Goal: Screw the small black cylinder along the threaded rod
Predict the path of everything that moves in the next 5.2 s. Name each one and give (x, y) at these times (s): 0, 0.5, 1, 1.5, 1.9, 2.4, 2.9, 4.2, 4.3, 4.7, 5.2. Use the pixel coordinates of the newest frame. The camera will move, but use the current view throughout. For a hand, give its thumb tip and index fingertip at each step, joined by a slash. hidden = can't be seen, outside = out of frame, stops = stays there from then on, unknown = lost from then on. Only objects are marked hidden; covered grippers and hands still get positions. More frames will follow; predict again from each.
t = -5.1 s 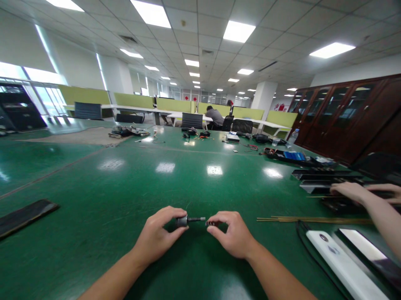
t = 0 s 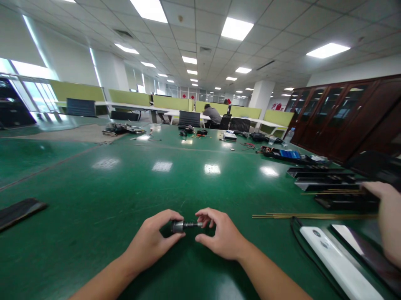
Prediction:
small black cylinder: (189, 225) (194, 228) (196, 231) (196, 232) (196, 231) (197, 231) (197, 231) (197, 230) (197, 230) (199, 228) (199, 227)
left hand: (180, 232)/(182, 221) (184, 235)/(187, 225) (186, 238)/(188, 227) (184, 238)/(188, 226) (184, 239)/(187, 226) (184, 237)/(187, 225) (183, 237)/(187, 225) (181, 235)/(186, 224) stops
right hand: (198, 240)/(197, 217) (195, 241)/(193, 226) (195, 237)/(193, 233) (194, 236)/(193, 234) (195, 236)/(193, 235) (195, 236)/(194, 234) (196, 236)/(194, 235) (197, 234)/(194, 232) stops

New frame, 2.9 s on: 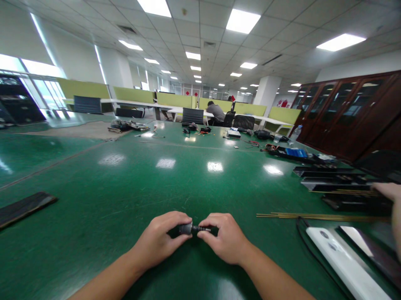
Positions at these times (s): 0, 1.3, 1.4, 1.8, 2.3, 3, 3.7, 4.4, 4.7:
small black cylinder: (201, 228) (201, 227) (201, 227) (203, 226) (204, 225) (205, 225) (207, 223) stops
left hand: (187, 234)/(191, 222) (185, 232)/(190, 221) (185, 232)/(189, 221) (184, 231)/(189, 220) (184, 230)/(187, 220) (183, 230)/(187, 219) (183, 229)/(186, 218) stops
right hand: (200, 233)/(198, 232) (202, 232)/(199, 230) (202, 232)/(199, 230) (202, 231)/(200, 230) (204, 230)/(201, 229) (203, 230)/(201, 229) (205, 228)/(202, 227) stops

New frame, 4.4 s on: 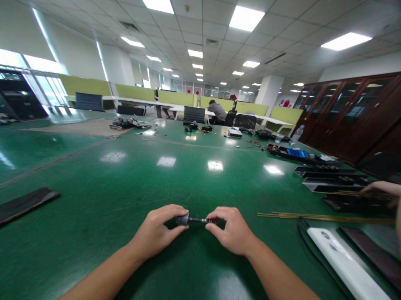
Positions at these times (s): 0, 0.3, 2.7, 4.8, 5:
small black cylinder: (211, 221) (212, 221) (193, 211) hidden hidden
left hand: (184, 226)/(188, 214) (183, 225)/(187, 213) (175, 217)/(178, 197) unknown
right hand: (209, 225)/(206, 224) (209, 225)/(206, 224) (196, 210)/(190, 218) (201, 216)/(196, 212) (203, 210)/(198, 201)

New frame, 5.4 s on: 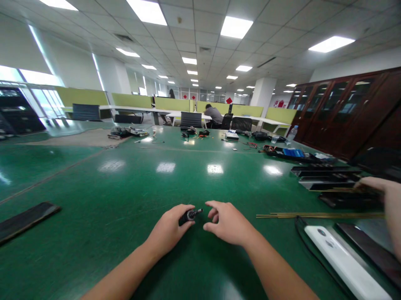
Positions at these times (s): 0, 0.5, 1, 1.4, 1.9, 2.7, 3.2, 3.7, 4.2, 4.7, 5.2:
left hand: (193, 223)/(196, 209) (189, 220)/(194, 212) (186, 219)/(188, 213) (189, 221)/(191, 215) (191, 225)/(193, 217) (191, 226)/(193, 216) (190, 225)/(192, 215) stops
right hand: (206, 229)/(204, 204) (198, 226)/(195, 207) (201, 223)/(195, 210) (199, 224)/(194, 214) (200, 225)/(196, 219) (199, 224)/(197, 221) (199, 225)/(199, 220) (199, 222)/(199, 220) stops

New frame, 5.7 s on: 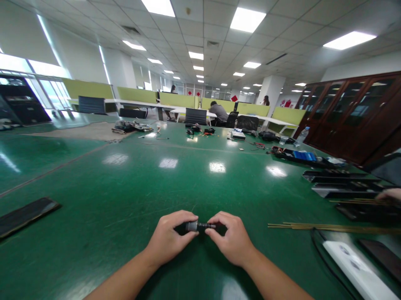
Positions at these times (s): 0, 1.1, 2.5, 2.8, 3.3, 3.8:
small black cylinder: (208, 226) (210, 224) (213, 224) (213, 224) (215, 223) (216, 222)

